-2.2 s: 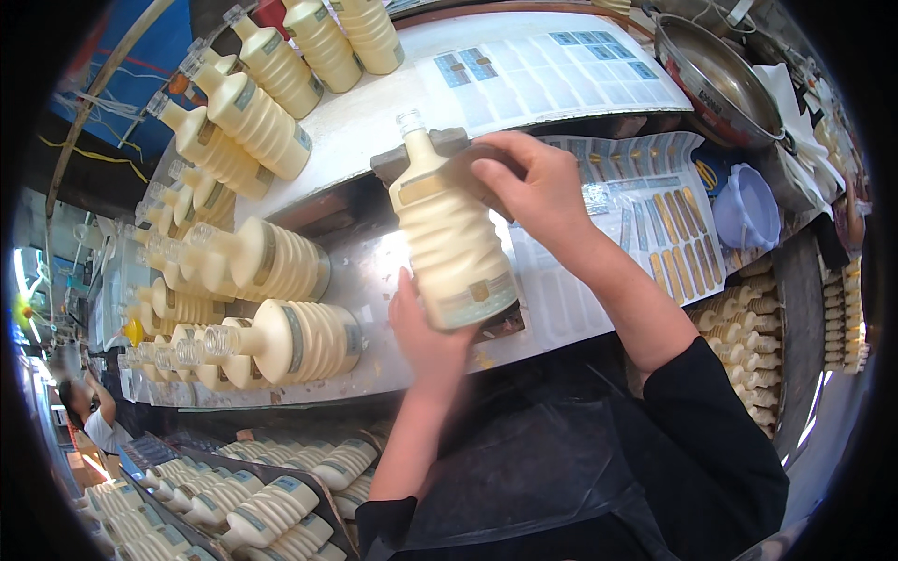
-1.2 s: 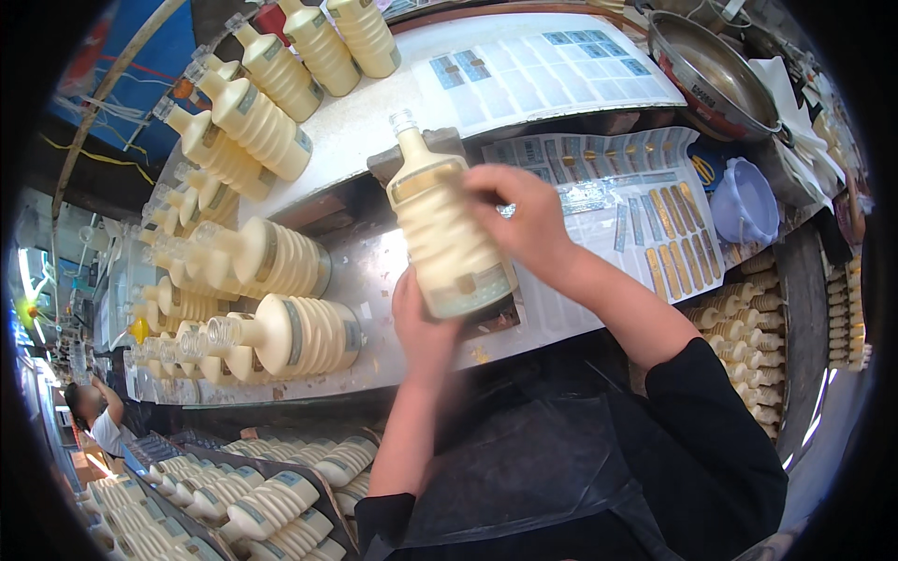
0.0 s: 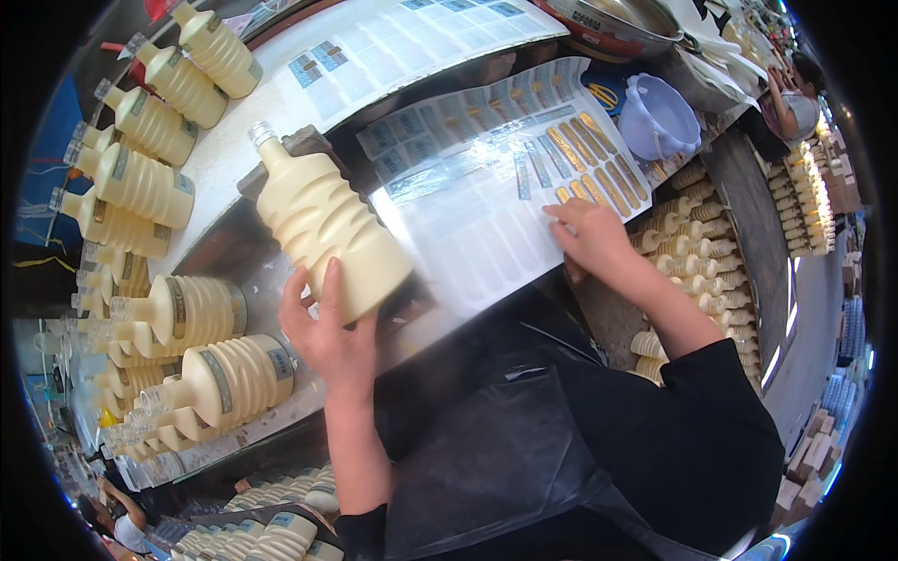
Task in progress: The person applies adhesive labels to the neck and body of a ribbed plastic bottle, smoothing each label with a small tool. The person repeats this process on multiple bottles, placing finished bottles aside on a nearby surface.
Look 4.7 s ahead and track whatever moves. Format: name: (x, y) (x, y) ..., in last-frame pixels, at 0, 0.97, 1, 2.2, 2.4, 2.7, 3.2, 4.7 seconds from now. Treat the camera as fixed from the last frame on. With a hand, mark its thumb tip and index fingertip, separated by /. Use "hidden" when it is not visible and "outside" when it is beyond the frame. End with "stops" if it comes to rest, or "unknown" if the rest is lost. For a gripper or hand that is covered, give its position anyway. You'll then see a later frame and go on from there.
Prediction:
brown flat scraper tool: (574, 266) hidden hidden (523, 314) (500, 322) (465, 286) (386, 207) (394, 209)
narrow blue label strip: (522, 175) (523, 237) (523, 240) (448, 257) (429, 262) (369, 236) (289, 201) (307, 194)
left hand: (368, 298)/(335, 261) (367, 299)/(319, 266) (367, 299)/(319, 267) (479, 261)/(468, 244) (428, 258)/(430, 238) (350, 258)/(339, 231) (271, 213)/(260, 205) (278, 208)/(273, 198)
right hand: (556, 228)/(548, 211) (532, 289)/(525, 263) (534, 288)/(527, 265) (491, 261)/(470, 257) (466, 257)/(436, 235) (379, 260)/(358, 256) (319, 174)/(330, 179) (326, 167)/(337, 164)

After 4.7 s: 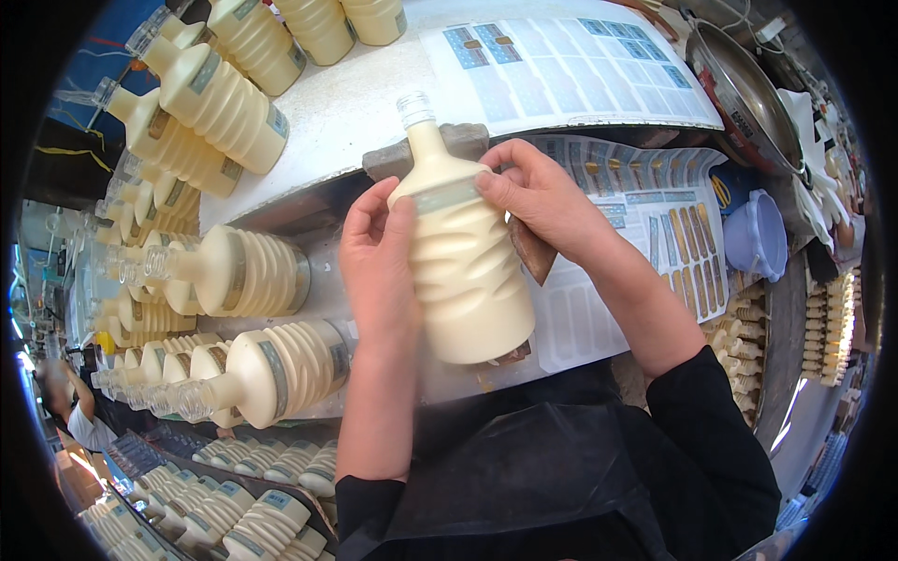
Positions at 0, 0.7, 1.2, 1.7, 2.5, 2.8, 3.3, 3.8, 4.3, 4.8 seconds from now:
brown flat scraper tool: (532, 248) (535, 247) (540, 248) (549, 242) (551, 290) (535, 309) (552, 268) (520, 257) (520, 255) (527, 254)
left hand: (403, 198)/(395, 181) (394, 203)/(392, 182) (410, 199)/(403, 179) (401, 213)/(393, 187) (432, 246)/(411, 197) (410, 244)/(407, 199) (405, 232)/(378, 193) (393, 199)/(392, 187) stops
right hand: (476, 174)/(480, 170) (475, 175)/(482, 173) (483, 179)/(484, 171) (495, 170)/(489, 170) (502, 218)/(483, 184) (491, 233)/(477, 189) (501, 199)/(486, 168) (466, 187)/(479, 175) (466, 184)/(477, 172) (473, 177)/(479, 170)

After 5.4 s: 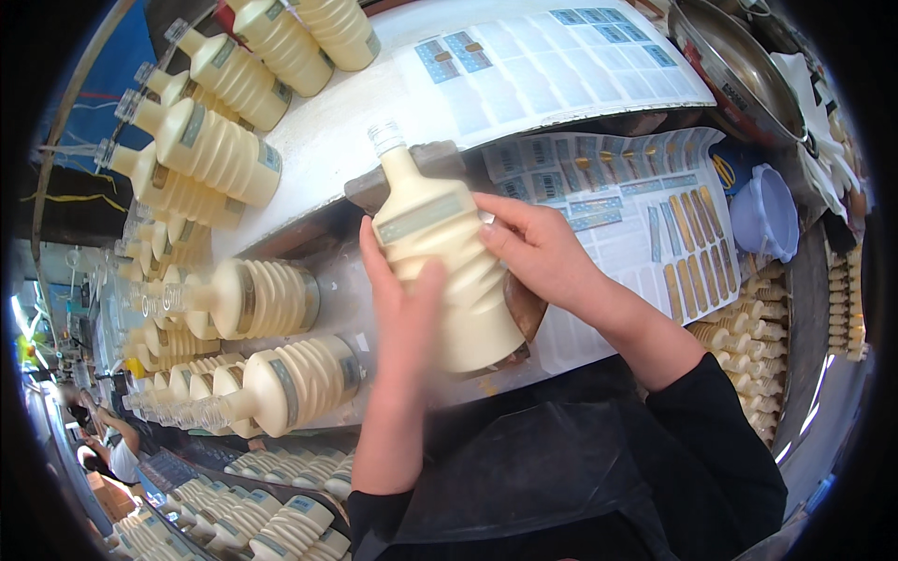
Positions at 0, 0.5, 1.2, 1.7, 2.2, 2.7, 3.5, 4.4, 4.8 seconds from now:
brown flat scraper tool: (525, 304) (518, 324) (505, 273) (526, 266) (512, 270) (456, 192) (415, 258) (509, 272) (508, 258)
narrow blue label strip: (422, 216) (413, 225) (425, 227) (427, 223) (427, 222) (420, 224) (436, 205) (432, 216) (441, 211)
left hand: (434, 258)/(370, 221) (418, 263)/(385, 216) (388, 230)/(382, 210) (389, 228)/(382, 208) (389, 224)/(381, 206) (384, 236)/(381, 214) (487, 352)/(450, 315) (397, 215)/(386, 211) (390, 216)/(385, 205)
right hand: (482, 228)/(463, 194) (481, 246)/(470, 205) (444, 204)/(464, 190) (476, 187)/(458, 188) (456, 196)/(458, 195) (472, 196)/(465, 155) (458, 256)/(436, 237) (449, 211)/(467, 185) (469, 184)/(469, 177)

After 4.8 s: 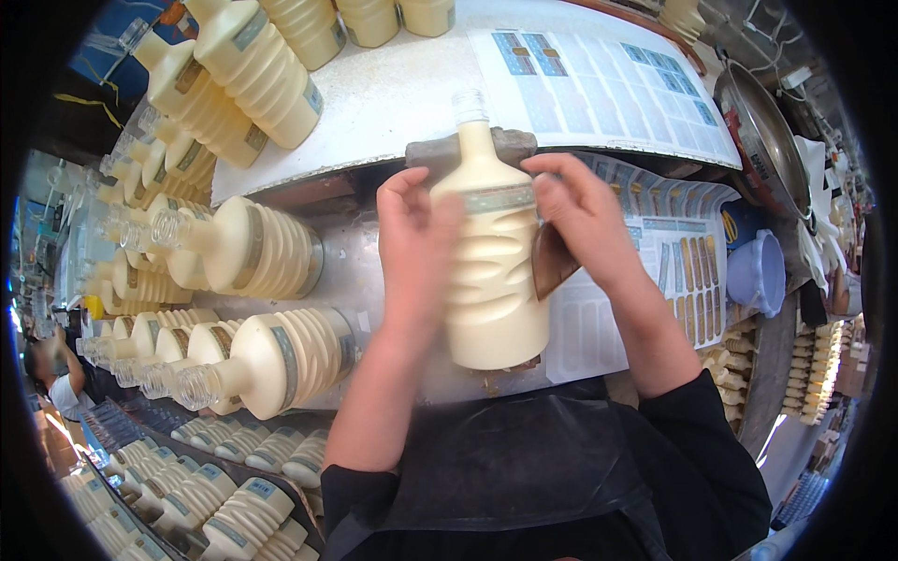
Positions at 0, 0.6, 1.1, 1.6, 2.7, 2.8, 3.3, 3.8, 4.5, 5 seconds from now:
brown flat scraper tool: (553, 261) (476, 219) (452, 252) (465, 193) (527, 127) (465, 128) (550, 128) (540, 142) (552, 245) (547, 251)
left hand: (442, 191)/(432, 178) (414, 198)/(443, 187) (411, 196)/(442, 184) (395, 199)/(435, 186) (453, 193)/(429, 175) (448, 192)/(428, 176) (444, 191)/(435, 182) (432, 185)/(442, 177) (465, 196)/(440, 171) (474, 192)/(440, 169)
right hand: (535, 180)/(529, 173) (521, 256)/(497, 228) (502, 262)/(475, 244) (494, 188)/(479, 155) (529, 131)/(543, 85) (489, 143)/(498, 90) (550, 135)/(561, 93) (550, 145)/(559, 104) (525, 162)/(512, 182) (504, 184)/(487, 196)

